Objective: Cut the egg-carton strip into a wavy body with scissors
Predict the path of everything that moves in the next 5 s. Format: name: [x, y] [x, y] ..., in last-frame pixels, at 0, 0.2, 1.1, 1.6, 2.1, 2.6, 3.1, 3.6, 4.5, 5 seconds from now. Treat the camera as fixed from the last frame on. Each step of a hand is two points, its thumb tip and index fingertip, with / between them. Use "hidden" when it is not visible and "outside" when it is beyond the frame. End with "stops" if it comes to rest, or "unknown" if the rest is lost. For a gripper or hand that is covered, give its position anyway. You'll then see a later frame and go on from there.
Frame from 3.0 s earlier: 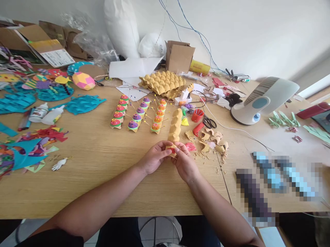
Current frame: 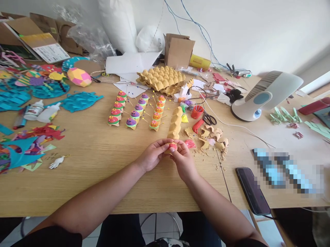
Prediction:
right hand: [171, 147]/[173, 142] [169, 149]/[173, 142] [172, 146]/[173, 142] [174, 145]/[174, 141] [176, 144]/[176, 141] [178, 143]/[177, 143] [174, 145]/[175, 145] [173, 146]/[176, 147] [174, 147]/[176, 146] [177, 146]/[176, 146]

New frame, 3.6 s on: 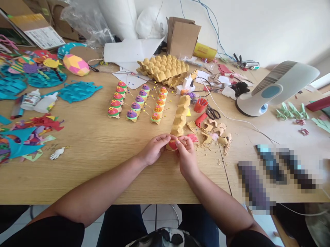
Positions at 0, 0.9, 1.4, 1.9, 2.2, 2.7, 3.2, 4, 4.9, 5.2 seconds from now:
left hand: [171, 137]/[176, 139] [171, 139]/[172, 139] [171, 138]/[172, 138] [171, 138]/[172, 138] [171, 138]/[172, 138] [172, 140]/[173, 140] [172, 140]/[173, 140] [171, 137]/[174, 137] [169, 136]/[174, 132] [173, 142]/[175, 132]
right hand: [176, 140]/[179, 141] [177, 141]/[178, 140] [180, 140]/[179, 140] [178, 141]/[179, 141] [178, 142]/[179, 140] [178, 142]/[181, 142] [178, 142]/[181, 142] [172, 143]/[178, 139] [178, 140]/[177, 135] [175, 140]/[176, 134]

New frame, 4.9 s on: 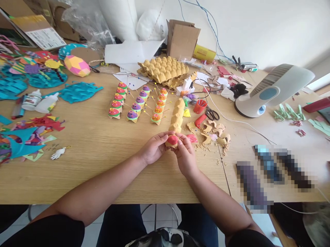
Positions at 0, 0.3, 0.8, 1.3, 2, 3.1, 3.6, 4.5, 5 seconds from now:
left hand: [169, 137]/[173, 133] [173, 143]/[175, 132] [173, 142]/[175, 133] [173, 142]/[176, 132] [172, 141]/[175, 133] [170, 138]/[176, 133] [175, 145]/[177, 136] [171, 139]/[175, 139] [173, 143]/[174, 140]

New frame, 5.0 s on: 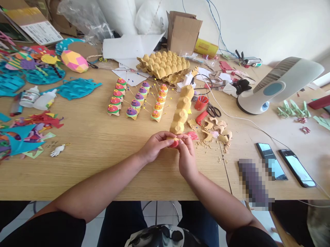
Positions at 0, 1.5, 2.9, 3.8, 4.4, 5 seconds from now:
left hand: [174, 141]/[174, 137] [172, 138]/[174, 137] [175, 141]/[177, 135] [173, 141]/[176, 130] stops
right hand: [179, 139]/[178, 138] [180, 139]/[182, 139] [184, 136]/[183, 140] [180, 139]/[181, 135] [181, 139]/[181, 133] [184, 138]/[185, 137]

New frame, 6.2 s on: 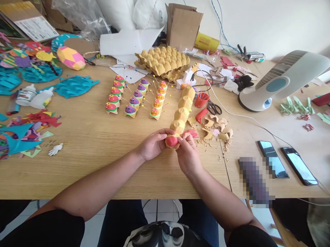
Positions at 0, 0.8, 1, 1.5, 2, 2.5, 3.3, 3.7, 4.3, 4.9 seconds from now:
yellow egg-carton strip with a red tip: [181, 115] [183, 117] [185, 118] [186, 118] [187, 118] [187, 119] [195, 120] [197, 117] stops
left hand: [167, 135]/[173, 133] [167, 134]/[173, 134] [167, 133]/[172, 135] [169, 135]/[173, 137] [169, 135]/[174, 137] [169, 136]/[175, 136] [171, 137]/[173, 135] [173, 141]/[176, 143] [173, 139]/[172, 145] [173, 139]/[176, 143]
right hand: [179, 137]/[184, 140] [180, 138]/[184, 140] [177, 139]/[183, 139] [177, 139]/[184, 140] [178, 138]/[185, 140] [180, 136]/[184, 139] [181, 136]/[183, 130] [179, 136]/[183, 129] stops

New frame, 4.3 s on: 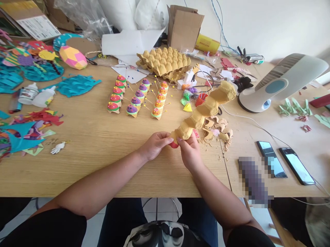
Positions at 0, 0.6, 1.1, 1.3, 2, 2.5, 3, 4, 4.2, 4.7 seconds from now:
yellow egg-carton strip with a red tip: [200, 115] [198, 116] [199, 115] [195, 118] [191, 120] [194, 120] [191, 121] [192, 122] stops
left hand: [175, 139]/[174, 144] [174, 138]/[177, 142] [173, 135]/[175, 144] [171, 132]/[176, 140] [175, 136]/[178, 138] [175, 139]/[178, 136] [177, 141]/[177, 137] [177, 142]/[175, 135] stops
right hand: [178, 137]/[182, 129] [181, 136]/[184, 127] [179, 137]/[182, 128] [181, 135]/[183, 128] [181, 132]/[182, 130] [182, 131]/[183, 128] [181, 131]/[182, 130] [181, 132]/[183, 131] stops

